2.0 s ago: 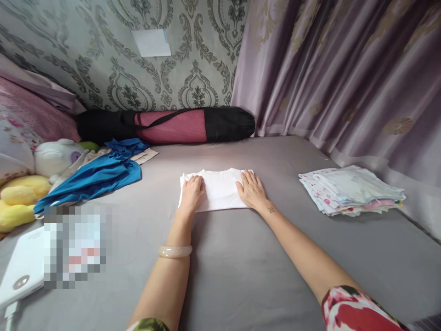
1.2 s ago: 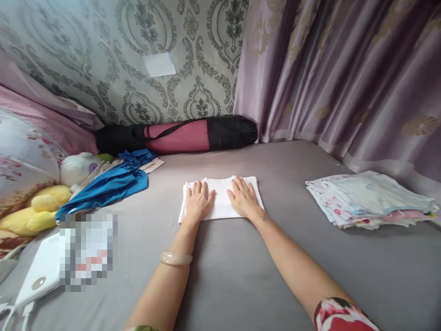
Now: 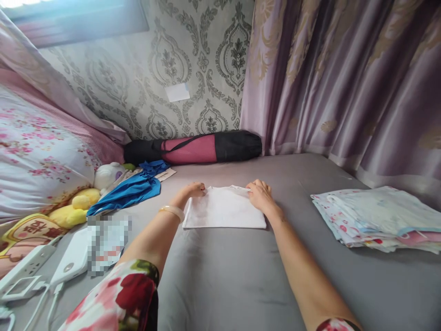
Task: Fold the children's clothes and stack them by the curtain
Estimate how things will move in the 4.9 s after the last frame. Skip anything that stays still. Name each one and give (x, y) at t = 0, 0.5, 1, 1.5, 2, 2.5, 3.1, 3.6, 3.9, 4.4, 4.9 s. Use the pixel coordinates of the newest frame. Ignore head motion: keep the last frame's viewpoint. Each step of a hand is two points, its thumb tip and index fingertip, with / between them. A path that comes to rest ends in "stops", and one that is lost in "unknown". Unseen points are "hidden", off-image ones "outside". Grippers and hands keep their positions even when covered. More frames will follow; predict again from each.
white folded child's garment: (226, 206) (226, 197) (229, 194) (229, 202) stops
left hand: (203, 196)/(204, 193) (197, 183)/(198, 184) (195, 192)/(203, 194) (193, 214)/(203, 215) (222, 198)/(222, 190) (225, 198)/(225, 190) (226, 193)/(224, 187) (212, 194)/(207, 188) (207, 197)/(203, 190) (211, 198)/(207, 192) (211, 197)/(208, 194)
right hand: (251, 192)/(246, 190) (257, 182)/(254, 181) (264, 195)/(256, 195) (269, 214)/(257, 213) (234, 196)/(233, 185) (228, 201)/(226, 190) (236, 196)/(237, 188) (245, 195)/(252, 187) (247, 194)/(253, 186) (244, 194)/(250, 187) (237, 193)/(243, 187)

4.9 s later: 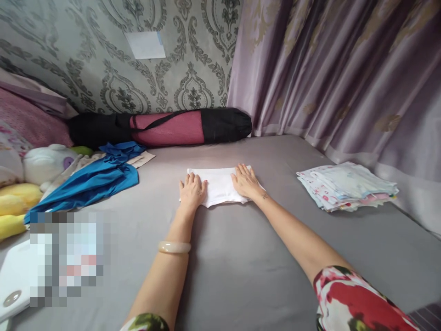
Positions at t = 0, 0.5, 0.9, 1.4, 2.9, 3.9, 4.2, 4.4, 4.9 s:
left hand: (205, 182)/(201, 178) (198, 181)/(198, 176) (191, 180)/(193, 175) (185, 173)/(188, 178) (174, 170)/(180, 183) (189, 169)/(191, 182) (200, 173)/(201, 179) (202, 178)/(205, 178) (205, 181)/(207, 177)
right hand: (233, 175)/(237, 168) (229, 178)/(232, 170) (216, 178)/(220, 170) (211, 178)/(214, 169) (184, 181)/(188, 170) (192, 183)/(194, 171) (207, 177)/(208, 169) (209, 180)/(209, 172) (218, 179)/(219, 171)

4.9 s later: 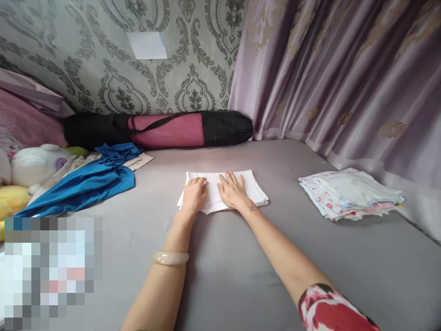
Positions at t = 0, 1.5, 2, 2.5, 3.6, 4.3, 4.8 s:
white folded child's garment: (220, 190) (220, 190) (220, 190) (224, 191) (219, 193) (230, 190) (324, 177)
left hand: (204, 186)/(207, 181) (205, 185)/(199, 178) (221, 192)/(216, 181) (203, 182)/(199, 176) unknown
right hand: (218, 184)/(219, 175) (241, 180)/(244, 173) (224, 188)/(226, 176) (244, 177)/(240, 173) (256, 188)/(257, 184) (265, 184)/(262, 179) (359, 159)/(354, 164)

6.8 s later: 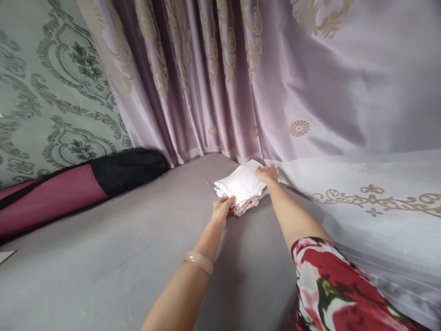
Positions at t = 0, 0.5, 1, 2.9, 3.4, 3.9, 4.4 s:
blue Pepsi T-shirt: outside outside outside outside outside outside (11, 304)
left hand: (237, 195)/(232, 200) (219, 211)/(215, 213) (180, 229)/(178, 232) unknown

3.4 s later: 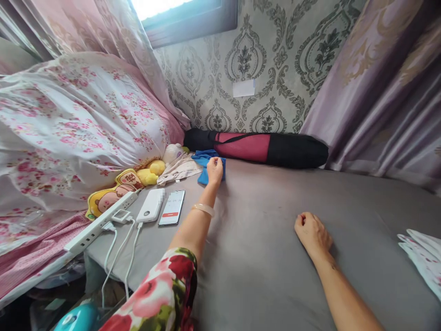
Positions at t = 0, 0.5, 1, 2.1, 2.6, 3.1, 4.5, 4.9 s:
blue Pepsi T-shirt: (208, 165) (244, 196) (254, 198) (282, 230) (281, 228) (277, 228) (283, 216) (292, 206)
left hand: (221, 160)/(221, 159) (291, 199)/(292, 202) (284, 216)/(287, 206) (276, 212)/(287, 212) (297, 212)/(303, 217) (298, 206)/(293, 209) (267, 197)/(258, 198) (270, 186)/(261, 181)
right hand: (301, 217)/(300, 219) (282, 214)/(281, 202) (314, 202)/(305, 197) (311, 214)/(309, 217) (322, 222)/(322, 228) (302, 211)/(297, 213) (330, 207)/(325, 209) (369, 186)/(355, 183)

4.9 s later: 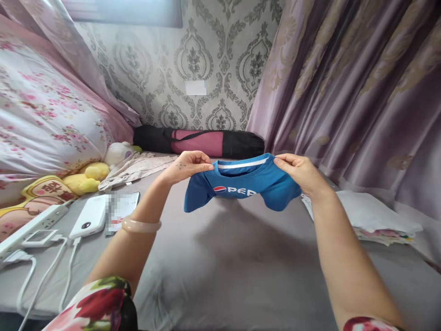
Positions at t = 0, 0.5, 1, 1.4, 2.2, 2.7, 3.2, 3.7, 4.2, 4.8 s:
blue Pepsi T-shirt: (241, 187) (271, 182) (250, 226) (250, 229) (251, 224) (245, 164) (250, 134) (244, 156) (239, 147) (228, 234)
left hand: (215, 168)/(210, 167) (217, 143)/(218, 144) (213, 168)/(214, 169) (219, 176)/(221, 174) (220, 169)/(220, 172) (214, 106)/(214, 111) (209, 106)/(209, 108) (208, 107)/(210, 106) (169, 67)/(182, 66) (208, 164)/(208, 167)
right hand: (274, 159)/(270, 160) (310, 93)/(300, 102) (271, 169)/(271, 172) (266, 174)/(266, 179) (273, 183)/(269, 184) (290, 113)/(288, 115) (286, 103)/(282, 107) (287, 105)/(283, 108) (340, 85)/(329, 80) (260, 170)/(257, 172)

